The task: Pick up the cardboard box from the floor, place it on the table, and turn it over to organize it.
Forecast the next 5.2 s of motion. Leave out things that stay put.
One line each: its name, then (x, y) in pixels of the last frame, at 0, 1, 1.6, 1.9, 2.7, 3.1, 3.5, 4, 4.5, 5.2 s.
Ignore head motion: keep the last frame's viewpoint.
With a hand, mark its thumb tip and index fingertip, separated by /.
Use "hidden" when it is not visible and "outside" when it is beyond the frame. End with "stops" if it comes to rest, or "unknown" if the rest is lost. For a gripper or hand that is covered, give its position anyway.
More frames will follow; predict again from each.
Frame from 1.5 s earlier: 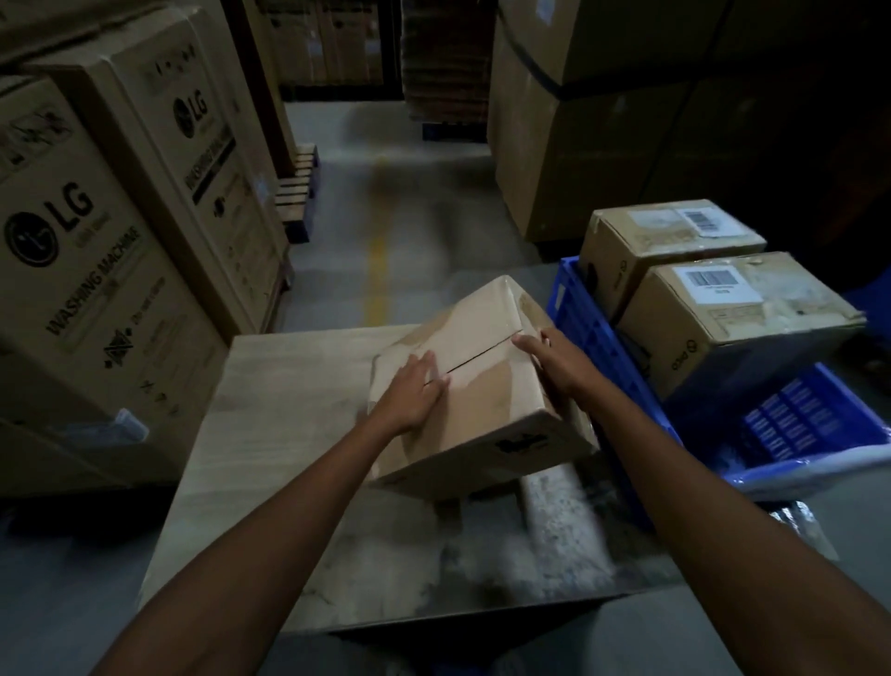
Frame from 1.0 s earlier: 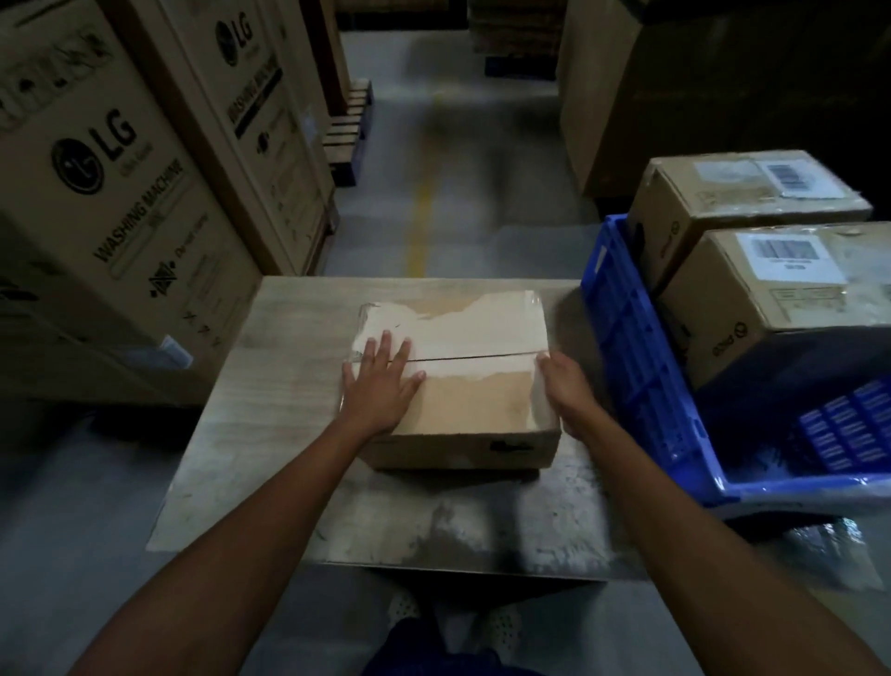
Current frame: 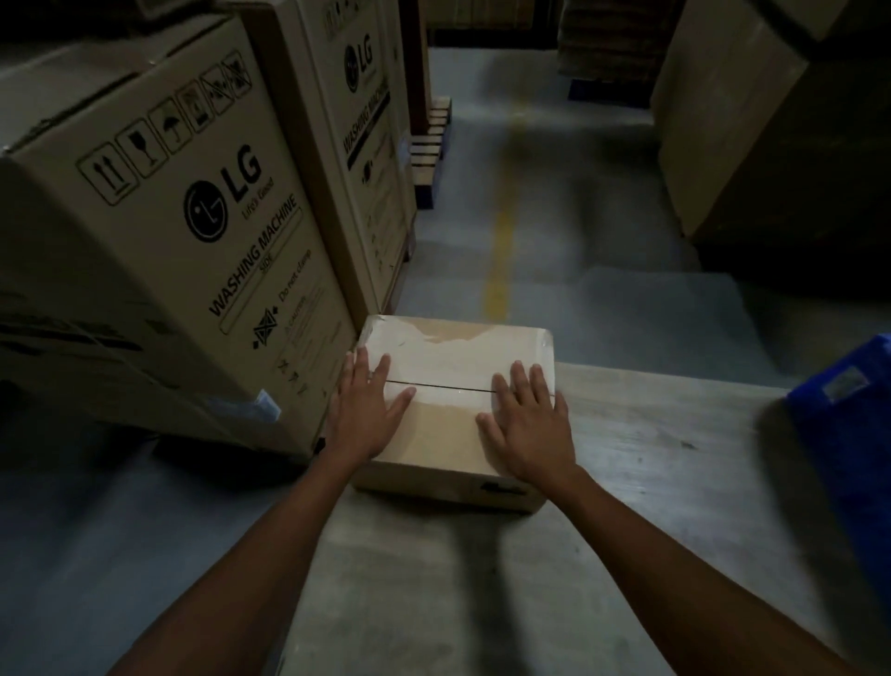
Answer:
small cardboard box with mostly pale torn top: (451, 411) (432, 376) stops
left hand: (410, 387)/(382, 353) (512, 367)/(491, 300) outside unknown
right hand: (484, 409)/(501, 371) (540, 373)/(590, 314) outside unknown

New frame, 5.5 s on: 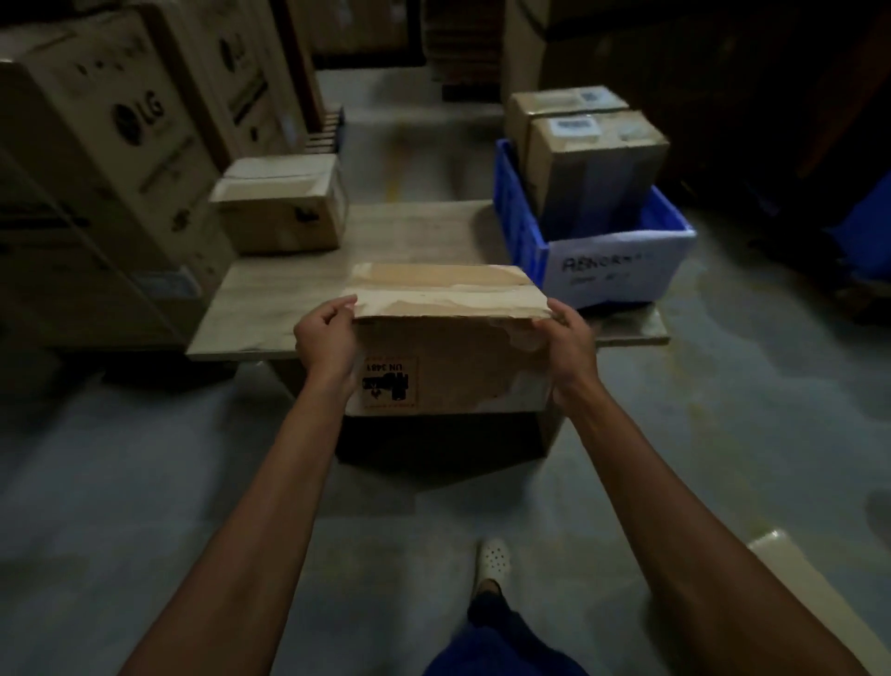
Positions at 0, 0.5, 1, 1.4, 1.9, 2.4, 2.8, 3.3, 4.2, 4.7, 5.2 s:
PICO cardboard box with brown and white flaps: (448, 339) (417, 284) (388, 261) (377, 249) stops
left hand: (348, 307)/(352, 294) (344, 300)/(341, 289) (322, 283)/(320, 271) (319, 256)/(312, 238) (354, 263)/(349, 241) (347, 275)/(357, 227) (358, 265)/(362, 217) (372, 263)/(379, 217) (397, 267)/(404, 221) (416, 258)/(417, 214) (409, 253)/(409, 211)
right hand: (532, 317)/(542, 297) (483, 282)/(485, 271) (446, 264)/(456, 256) (404, 244)/(417, 228) (353, 268)/(366, 244) (368, 268)/(361, 228) (379, 263)/(372, 221) (396, 259)/(390, 218) (412, 265)/(408, 226) (417, 258)/(416, 225) (418, 252)/(415, 215)

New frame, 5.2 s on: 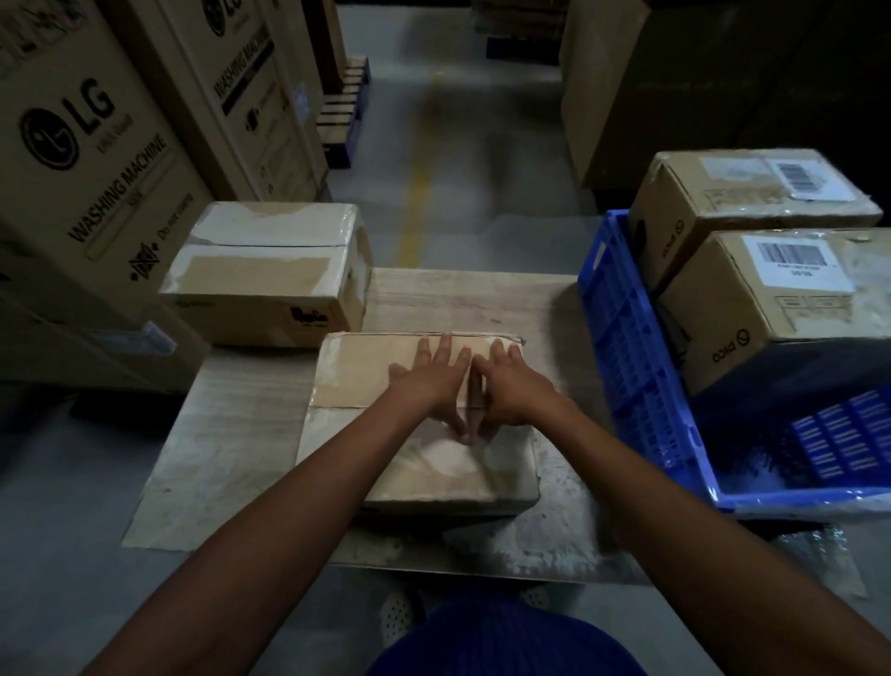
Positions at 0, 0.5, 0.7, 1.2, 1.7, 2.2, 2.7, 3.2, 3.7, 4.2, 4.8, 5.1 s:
PICO cardboard box with brown and white flaps: (419, 424) (419, 424) (419, 424) (419, 424) (419, 424) (419, 424) (419, 424) (426, 428) (431, 372) (421, 382) (436, 379) (436, 379)
left hand: (467, 438)/(467, 344) (442, 431)/(446, 340) (426, 437)/(431, 342) (370, 484)/(395, 381) (341, 461)/(355, 357) (386, 446)/(394, 345) (446, 467)/(457, 364) (365, 344)/(330, 328) (331, 311)/(321, 312) (341, 355)/(332, 331) (375, 364)/(380, 319) (373, 375)/(382, 317)
right hand: (480, 435)/(475, 351) (450, 440)/(449, 346) (436, 453)/(438, 358) (402, 483)/(402, 388) (366, 451)/(373, 364) (415, 434)/(412, 351) (479, 455)/(470, 368) (481, 359)/(528, 339) (542, 333)/(564, 346) (478, 366)/(509, 336) (386, 377)/(401, 356) (408, 385)/(398, 334)

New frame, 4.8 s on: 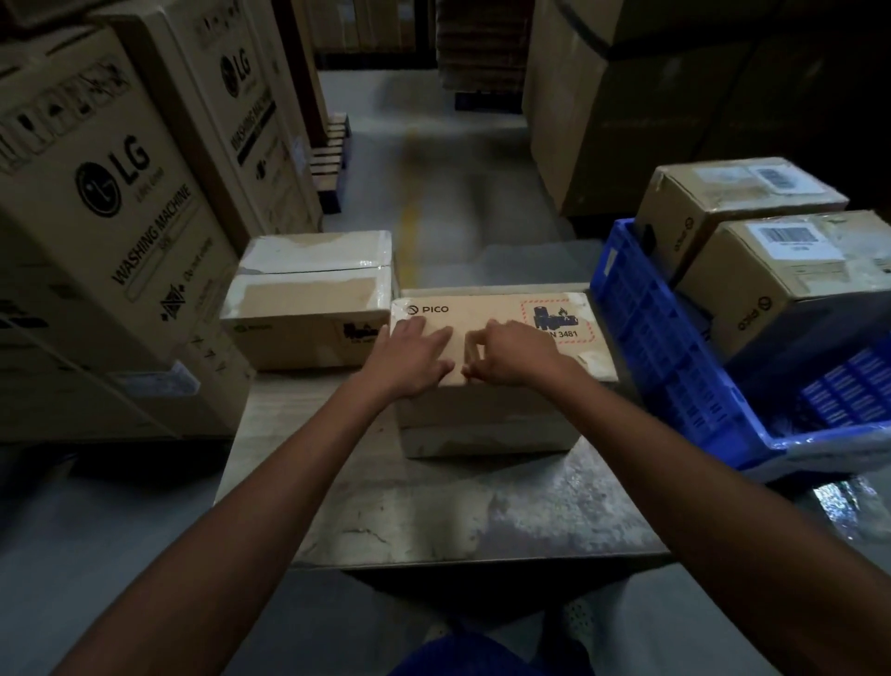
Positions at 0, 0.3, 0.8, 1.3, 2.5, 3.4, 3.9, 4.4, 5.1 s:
PICO cardboard box with brown and white flaps: (497, 371) (497, 371) (497, 371) (497, 371) (497, 371) (497, 371) (501, 371) (503, 390) (502, 386)
left hand: (451, 357)/(447, 319) (448, 368)/(445, 319) (463, 370)/(470, 328) (513, 364)/(498, 325) (496, 345)/(492, 282) (428, 278)/(403, 305) (425, 371)/(413, 361) (454, 413)/(456, 354) (454, 425)/(460, 355)
right hand: (465, 366)/(471, 348) (485, 371)/(464, 331) (501, 365)/(477, 322) (517, 366)/(505, 322) (523, 347)/(509, 296) (572, 298)/(603, 291) (585, 367)/(609, 365) (496, 384)/(512, 345) (492, 425)/(478, 381)

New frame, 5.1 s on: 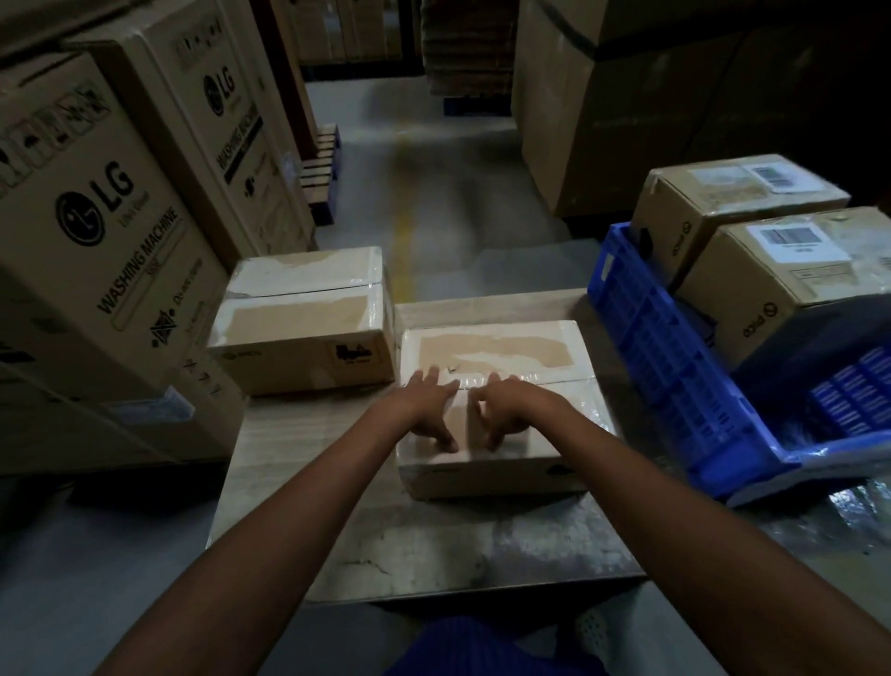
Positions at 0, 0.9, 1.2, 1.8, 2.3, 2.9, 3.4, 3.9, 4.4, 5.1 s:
PICO cardboard box with brown and white flaps: (503, 407) (503, 407) (503, 407) (503, 407) (503, 407) (502, 408) (498, 391) (496, 376) (500, 388) (498, 384)
left hand: (452, 450)/(456, 375) (477, 420)/(478, 335) (497, 418)/(493, 333) (527, 426)/(522, 344) (543, 443)/(540, 381) (471, 368)/(429, 344) (426, 332)/(408, 333) (393, 353)/(391, 374) (416, 373)/(394, 344) (443, 373)/(440, 313)
right hand: (492, 449)/(476, 401) (516, 410)/(489, 343) (537, 405)/(508, 341) (565, 422)/(535, 363) (567, 435)/(551, 403) (555, 389)/(564, 364) (569, 369)/(592, 350) (571, 395)/(607, 375) (545, 376)/(559, 343) (458, 361)/(452, 329)

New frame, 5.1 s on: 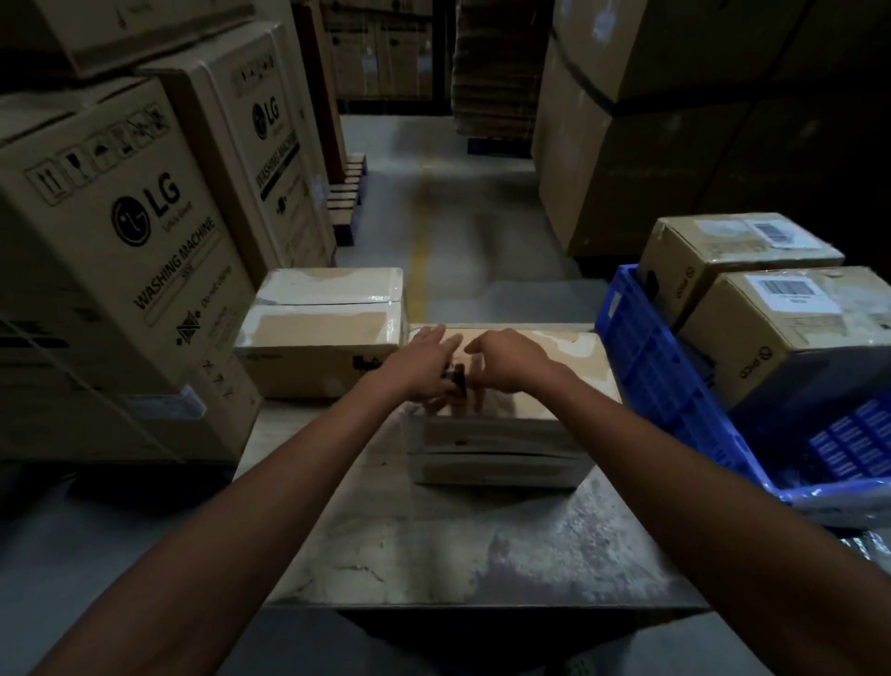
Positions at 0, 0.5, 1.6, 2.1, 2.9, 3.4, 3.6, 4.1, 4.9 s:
PICO cardboard box with brown and white flaps: (507, 404) (507, 404) (507, 404) (507, 404) (515, 383) (490, 422) stops
left hand: (455, 386)/(456, 331) (481, 389)/(482, 349) (541, 390)/(532, 345) (538, 370)/(528, 335) (418, 330)/(418, 347) (412, 439)/(407, 439) (434, 423)/(414, 396) (454, 452)/(440, 401) (471, 452)/(468, 367)
right hand: (470, 375)/(466, 346) (494, 392)/(492, 370) (561, 400)/(557, 364) (535, 390)/(548, 342) (596, 315)/(615, 317) (535, 444)/(563, 424) (475, 440)/(490, 395) (466, 462)/(459, 413) (495, 437)/(482, 368)

